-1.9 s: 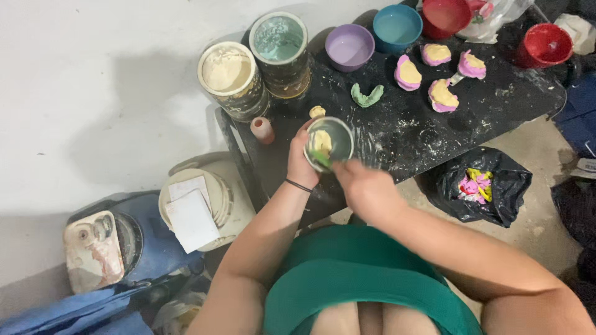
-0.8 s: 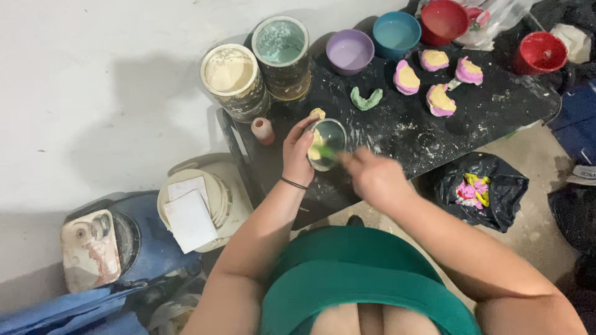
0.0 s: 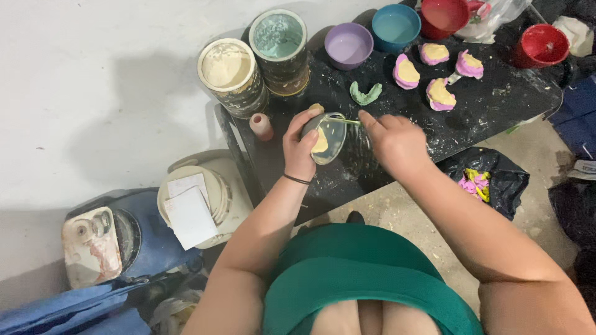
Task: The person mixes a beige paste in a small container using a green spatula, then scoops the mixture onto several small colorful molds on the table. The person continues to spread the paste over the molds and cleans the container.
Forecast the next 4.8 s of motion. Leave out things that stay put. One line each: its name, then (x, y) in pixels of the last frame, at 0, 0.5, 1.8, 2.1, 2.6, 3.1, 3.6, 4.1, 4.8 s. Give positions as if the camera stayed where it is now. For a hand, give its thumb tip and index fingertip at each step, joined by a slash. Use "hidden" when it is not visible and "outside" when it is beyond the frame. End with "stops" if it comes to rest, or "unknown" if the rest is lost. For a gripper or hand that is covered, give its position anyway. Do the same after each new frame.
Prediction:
small gray-green mixing bowl: (327, 139) (314, 127) (304, 174) (297, 152) (303, 142) (305, 136) (296, 146) (300, 149) (327, 161)
green spatula: (347, 121) (321, 157) (336, 100) (344, 103) (358, 140) (323, 163) (334, 114) (334, 106) (321, 138)
left hand: (320, 130)/(318, 112) (294, 120)/(294, 108) (278, 167)/(293, 157) (270, 144)/(286, 136) (281, 128)/(291, 124) (300, 132)/(294, 111) (268, 138)/(278, 133) (287, 151)/(285, 141) (311, 126)/(326, 139)
right hand: (376, 133)/(365, 117) (333, 168)/(325, 165) (351, 104)/(346, 94) (356, 110)/(347, 99) (385, 140)/(369, 137) (336, 176)/(327, 168) (346, 127)/(342, 123) (350, 115)/(346, 104) (330, 129)/(325, 129)

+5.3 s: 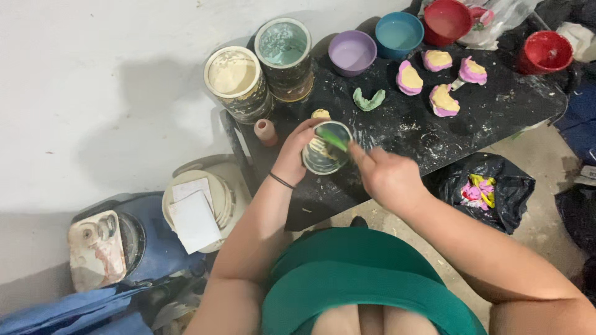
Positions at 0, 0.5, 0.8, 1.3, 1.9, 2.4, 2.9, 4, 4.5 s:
small gray-green mixing bowl: (327, 149) (334, 143) (333, 140) (335, 138) (337, 141) (329, 140) (316, 140) (306, 171) (305, 176)
green spatula: (335, 140) (328, 161) (331, 155) (330, 154) (362, 127) (329, 166) (361, 149) (332, 114) (336, 111)
left hand: (317, 131)/(326, 121) (320, 124)/(331, 115) (321, 125)/(327, 113) (324, 125)/(328, 111) (331, 133)/(331, 113) (297, 137)/(314, 114) (295, 123)/(304, 123) (280, 161)/(291, 152) (279, 164)/(290, 156)
right hand: (364, 167)/(354, 148) (354, 187)/(343, 171) (357, 177)/(345, 159) (358, 179)/(347, 164) (390, 140)/(374, 118) (346, 182)/(333, 174) (383, 153)/(366, 144) (346, 122)/(343, 111) (351, 119)/(347, 108)

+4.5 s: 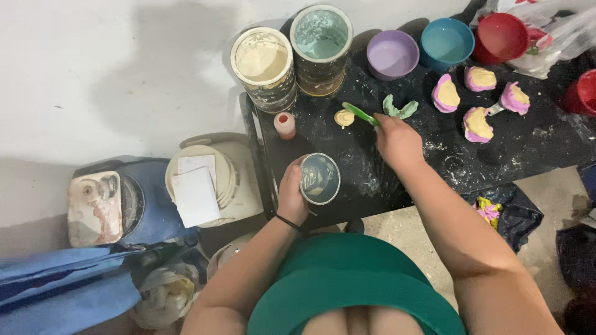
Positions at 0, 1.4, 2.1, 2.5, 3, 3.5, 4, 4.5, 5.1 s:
small gray-green mixing bowl: (319, 179) (454, 178) (508, 161) (503, 159) stops
green spatula: (363, 115) (516, 198) (513, 153) (515, 158) (515, 158) (515, 158) (515, 158) (515, 158) (509, 157)
green U-shaped dental mold: (399, 110) (399, 110) (399, 110) (395, 113) (374, 123) (341, 119) (343, 117) (348, 113) (348, 113)
left hand: (296, 165)/(308, 156) (452, 169)/(453, 161) (468, 176)/(460, 162) (385, 203)/(385, 194) (309, 201)/(313, 192) (307, 187)/(310, 181) (307, 184)/(310, 178) (320, 180)/(321, 174) (327, 162)/(331, 154)
right hand: (379, 129)/(377, 116) (527, 214)/(510, 211) (536, 165)/(542, 150) (407, 115)/(415, 109) (388, 118)/(391, 115) (352, 110)/(357, 107) (355, 108)/(358, 105) (376, 107)/(383, 96) (525, 181)/(529, 156)

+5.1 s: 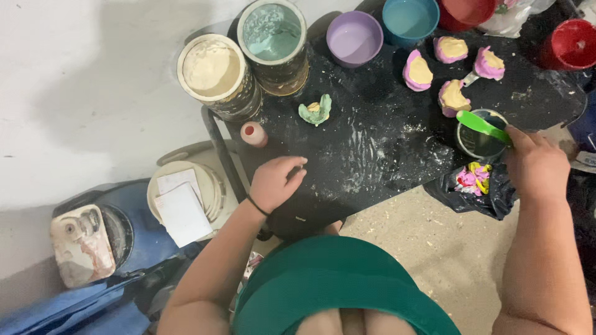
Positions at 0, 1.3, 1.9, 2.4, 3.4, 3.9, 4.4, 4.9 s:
green spatula: (490, 129) (348, 163) (326, 148) (331, 137) (343, 96) (351, 85) (344, 78) (322, 89)
left hand: (302, 171)/(305, 161) (319, 121)/(328, 93) (323, 120)/(328, 86) (321, 122)/(325, 93) (319, 122)/(325, 93) (320, 126)/(322, 105) (334, 170)/(334, 153) (340, 162)/(337, 133)
right hand: (509, 153)/(510, 127) (366, 177)/(359, 165) (340, 163)/(336, 150) (346, 153)/(341, 140) (366, 96)/(349, 86) (378, 84)/(358, 71) (366, 72)/(351, 66) (343, 78)/(322, 79)

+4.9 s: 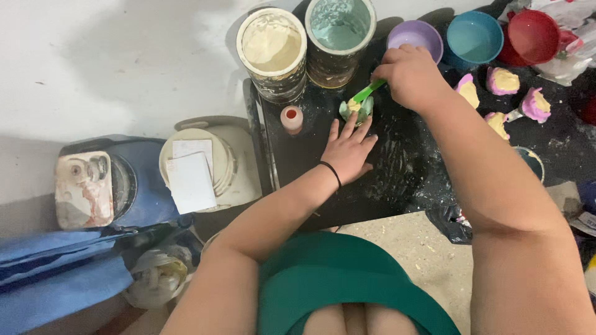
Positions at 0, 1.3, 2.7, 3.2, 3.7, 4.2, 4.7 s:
green spatula: (369, 90) (373, 85) (370, 94) (372, 94) (368, 90) (352, 89) (338, 95)
right hand: (395, 84)/(374, 80) (400, 75)/(380, 75) (386, 84)/(381, 79) (391, 84)/(386, 80) (386, 81)/(381, 78) (367, 77)/(363, 74) (358, 89)/(354, 85)

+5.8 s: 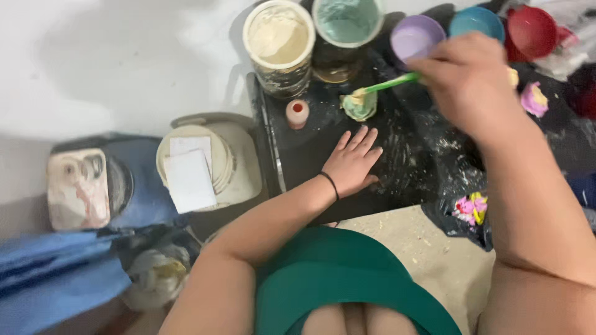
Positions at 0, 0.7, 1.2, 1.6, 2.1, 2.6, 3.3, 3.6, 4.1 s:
small gray-green mixing bowl: (522, 153) (522, 153) (537, 167) (538, 165) (538, 168) (524, 165) (349, 180) (336, 183) (324, 176)
green spatula: (391, 84) (553, 207) (532, 180) (565, 204) (550, 204) (563, 181) (399, 117) (387, 106) (381, 133)
left hand: (376, 179)/(379, 150) (463, 209)/(483, 179) (516, 183)/(566, 137) (522, 194)/(569, 140) (521, 185)/(575, 138) (515, 157)/(510, 139) (331, 174)/(338, 163) (317, 176)/(325, 164) (295, 166)/(313, 156)
right hand: (417, 67)/(408, 61) (550, 229)/(561, 207) (545, 215)/(541, 191) (575, 230)/(573, 213) (568, 220)/(558, 220) (569, 191)/(546, 198) (407, 134)/(408, 120) (394, 122)/(395, 109) (393, 147)/(391, 137)

